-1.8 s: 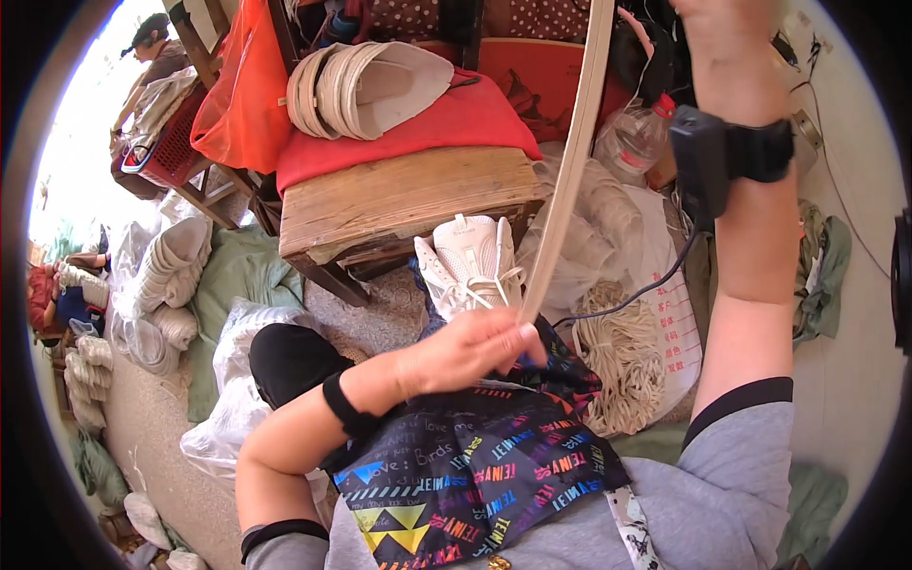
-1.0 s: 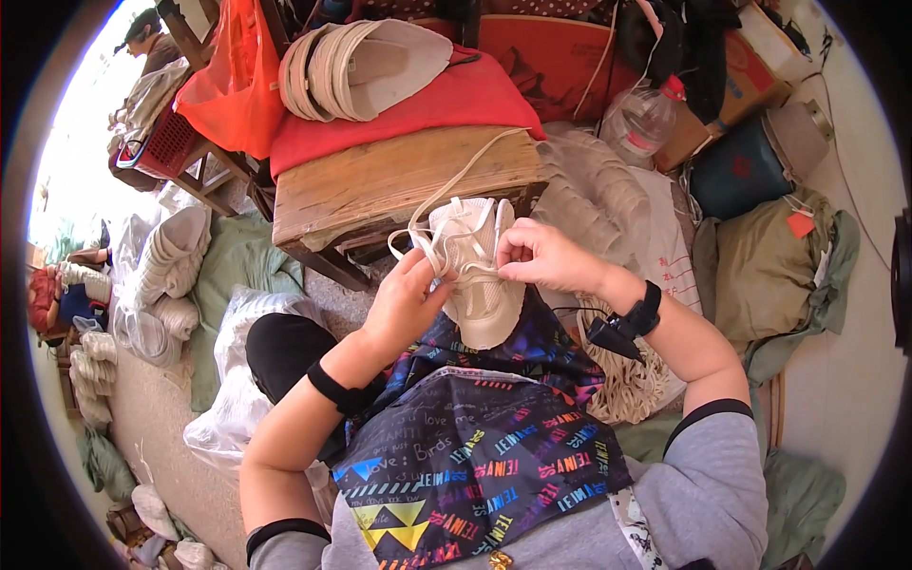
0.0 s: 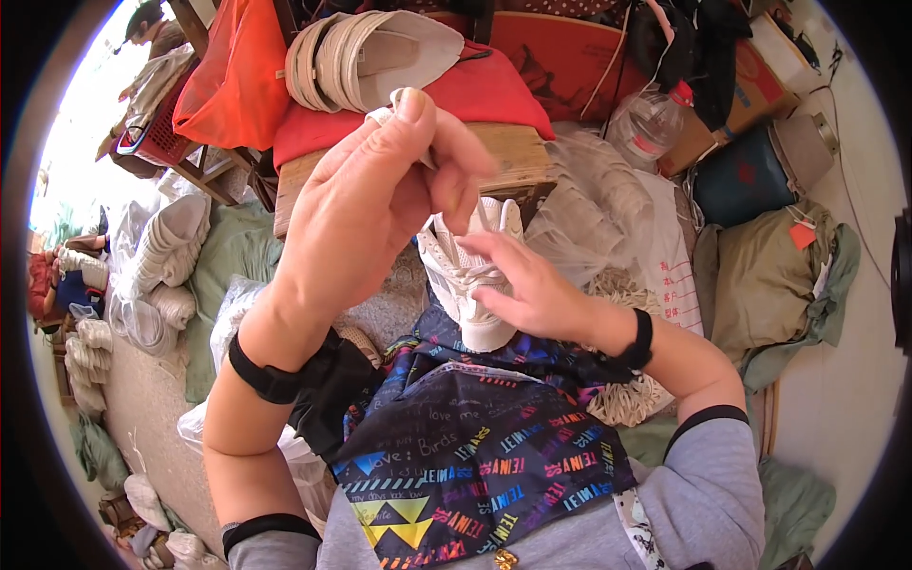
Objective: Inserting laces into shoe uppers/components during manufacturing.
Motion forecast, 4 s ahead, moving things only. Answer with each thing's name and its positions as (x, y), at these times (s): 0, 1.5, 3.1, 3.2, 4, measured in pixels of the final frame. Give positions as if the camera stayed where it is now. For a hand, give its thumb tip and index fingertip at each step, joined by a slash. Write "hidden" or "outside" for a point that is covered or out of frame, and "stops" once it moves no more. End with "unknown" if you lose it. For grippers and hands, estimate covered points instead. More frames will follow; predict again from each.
white sneaker upper: (470, 278) (480, 273) (483, 274) (483, 275) (493, 282)
white flat shoelace: (453, 245) (476, 261) (479, 266) (479, 265) (527, 167)
left hand: (407, 91)/(480, 165) (384, 237)/(399, 242) (452, 274)/(446, 265) (461, 265)/(452, 258) (508, 176)/(530, 211)
right hand: (475, 283)/(468, 251) (540, 232)/(538, 233) (503, 254)/(507, 247) (494, 244)/(500, 242) outside

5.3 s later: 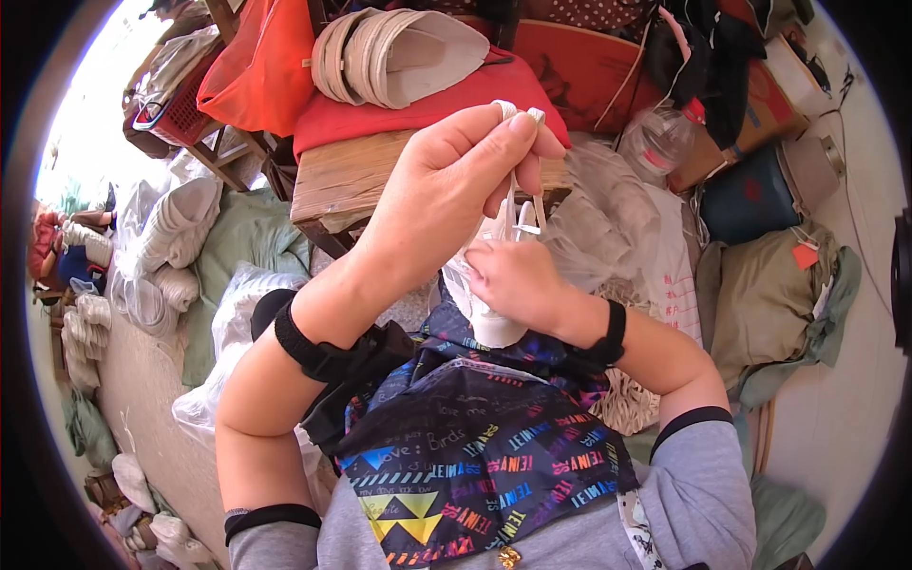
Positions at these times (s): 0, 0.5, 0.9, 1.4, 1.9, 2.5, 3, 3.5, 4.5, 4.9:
white sneaker upper: (484, 282) (488, 300) (490, 271) stops
white flat shoelace: (513, 199) (517, 63) (474, 240) (489, 245) (487, 247) (486, 250) (494, 249) (498, 246) (483, 262) (484, 264)
left hand: (529, 117)/(558, 148) (557, 89)/(601, 139) (261, 165)/(275, 154) (454, 275)/(457, 259) (463, 273)/(460, 258) (411, 247)/(413, 254) (452, 271)/(445, 261) (344, 217)/(362, 235) (334, 238)/(347, 235) (438, 253)/(450, 272)
right hand: (471, 275)/(468, 257) (475, 261)/(490, 245) (568, 125)/(559, 156) (551, 190)/(546, 197) (520, 255)/(513, 247) (548, 223)/(544, 228) (644, 140)/(629, 140) (735, 135)/(729, 127) (524, 240)/(522, 251) (524, 249)/(534, 261)

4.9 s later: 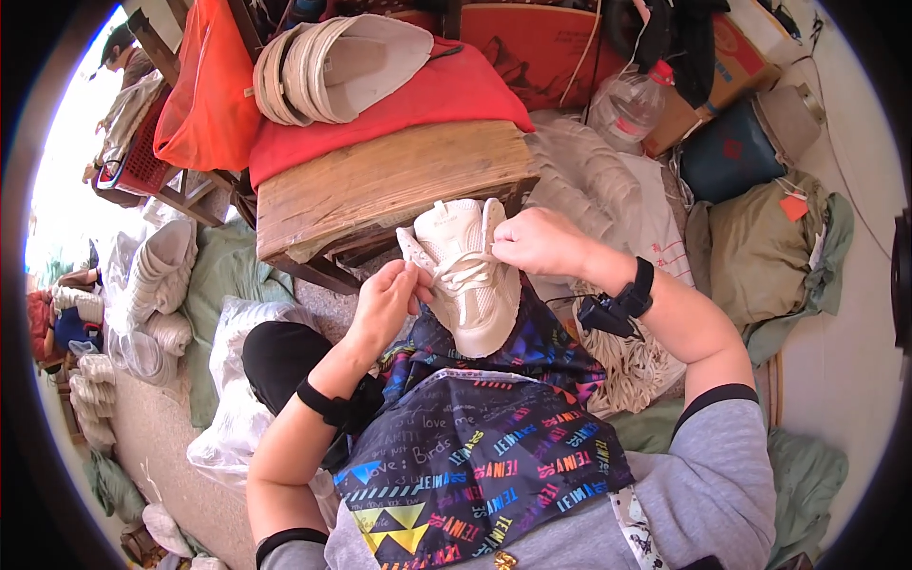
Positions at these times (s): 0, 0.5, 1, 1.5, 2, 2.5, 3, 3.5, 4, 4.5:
white flat shoelace: (462, 268) (460, 272) (460, 270) (463, 265) (446, 273) (441, 278) (437, 280) (467, 251) (467, 261) (460, 257)
left hand: (412, 264)/(428, 282) (420, 275)/(423, 298) (417, 265)/(421, 242) (437, 257)/(428, 259) (380, 221)/(401, 223) (380, 260)/(387, 245) (409, 268)/(410, 260) (439, 259)/(437, 254) (447, 253)/(445, 243) (442, 245)/(449, 229)
right hand: (500, 246)/(513, 258) (509, 259)/(515, 254) (496, 240)/(485, 226) (480, 248)/(487, 238) (474, 231)/(476, 226) (470, 239)/(461, 226) (446, 250)/(439, 238) (419, 183)/(417, 174) (484, 253)/(483, 244) (474, 250)/(478, 241)

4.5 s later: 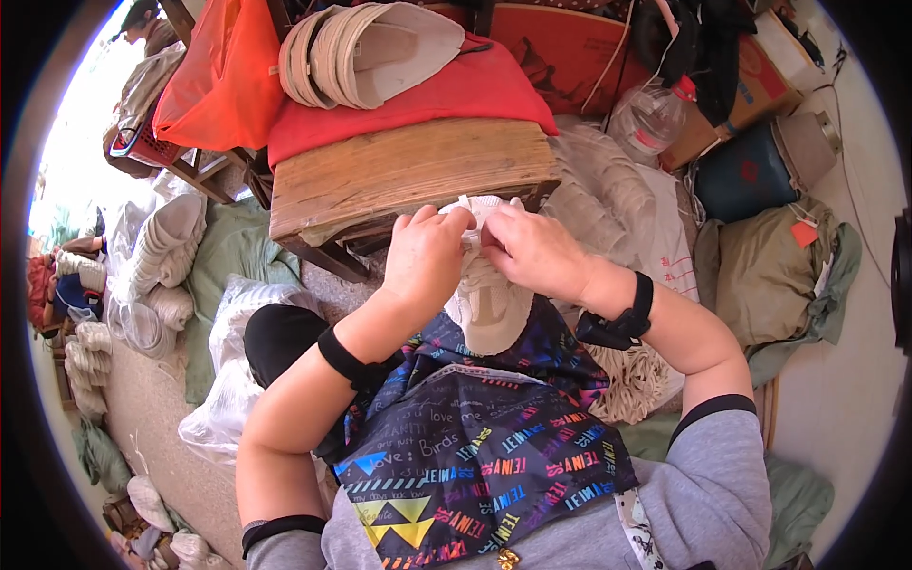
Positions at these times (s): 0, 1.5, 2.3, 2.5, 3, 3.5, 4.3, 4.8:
white flat shoelace: (475, 254) (467, 261) (462, 258) (473, 250) (496, 243) (497, 244) (473, 254) (463, 249)
left hand: (457, 241)/(465, 226) (440, 282)/(432, 273) (379, 274)/(372, 258) (372, 262)/(366, 262) (465, 253)/(446, 260) (436, 248)/(432, 226) (381, 224)/(385, 207) (203, 256)/(202, 252)
right hand: (489, 248)/(493, 240) (489, 245)/(498, 239) (502, 235)/(506, 227) (588, 173)/(593, 168) (717, 157)/(722, 160) (727, 170)/(730, 175) (513, 254)/(521, 246) (519, 259)/(520, 250)

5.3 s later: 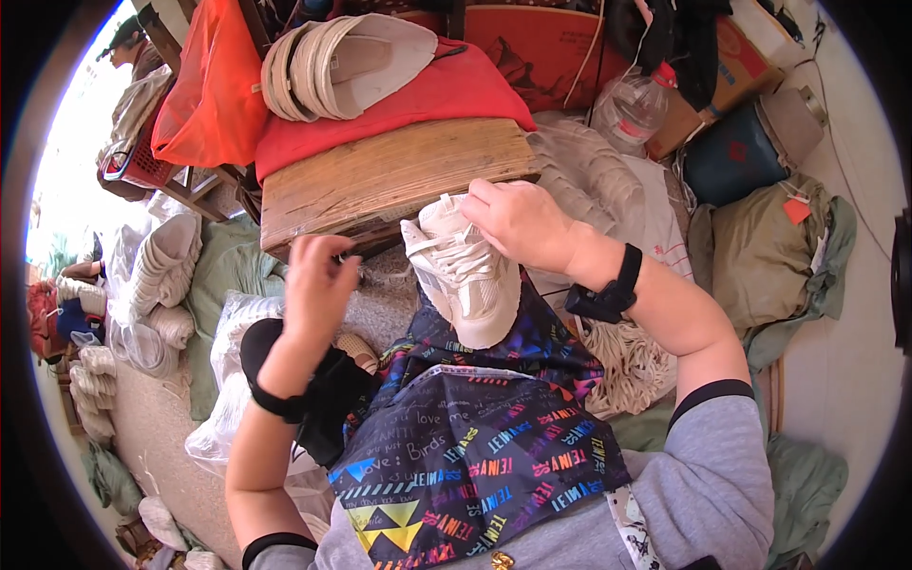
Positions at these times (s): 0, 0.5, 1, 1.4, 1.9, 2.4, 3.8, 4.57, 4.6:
left hand: (352, 262)/(346, 245) (424, 268)/(413, 260) (393, 255)/(390, 243) (337, 271)/(346, 279) (180, 312)/(184, 302) (363, 269)/(357, 222) (376, 278)/(374, 246) (421, 262)/(410, 241) (422, 263)/(411, 242)
right hand: (481, 229)/(476, 218) (503, 229)/(507, 226) (500, 225)/(506, 230) (550, 213)/(550, 219) (695, 199)/(693, 188) (502, 226)/(504, 229) (467, 223)/(474, 224) (449, 256)/(449, 248) (448, 257)/(448, 248)

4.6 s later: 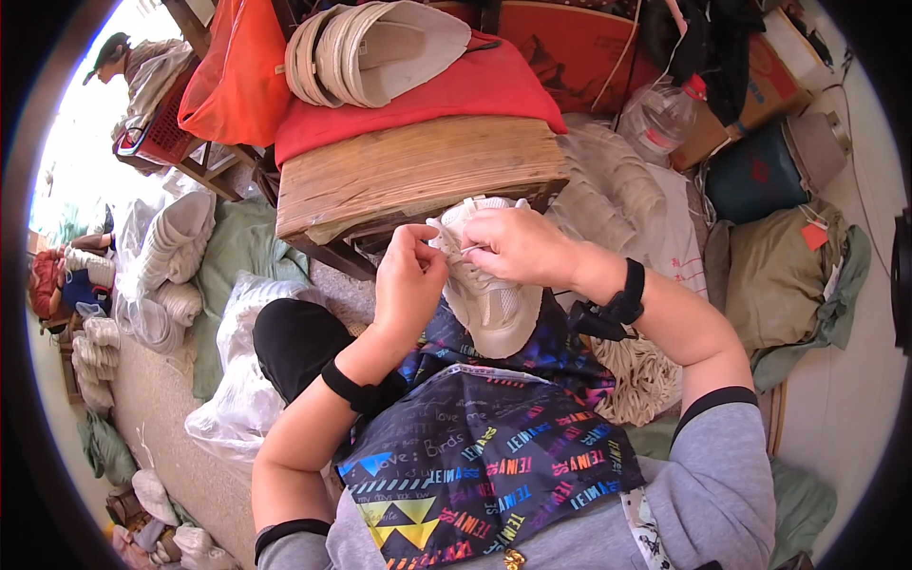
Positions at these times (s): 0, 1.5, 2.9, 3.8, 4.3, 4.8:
white flat shoelace: (473, 265) (460, 257) (472, 251) (486, 245) (478, 258) (478, 259)
left hand: (442, 260)/(433, 237) (483, 222)/(492, 229) (288, 206)/(310, 208) (227, 228)/(242, 214) (417, 229)/(430, 237) (432, 249)/(439, 264)
right hand: (470, 256)/(471, 247) (472, 155)/(433, 164) (517, 242)/(525, 233) (688, 135)/(673, 125) (524, 227)/(526, 243) (515, 233)/(526, 237)

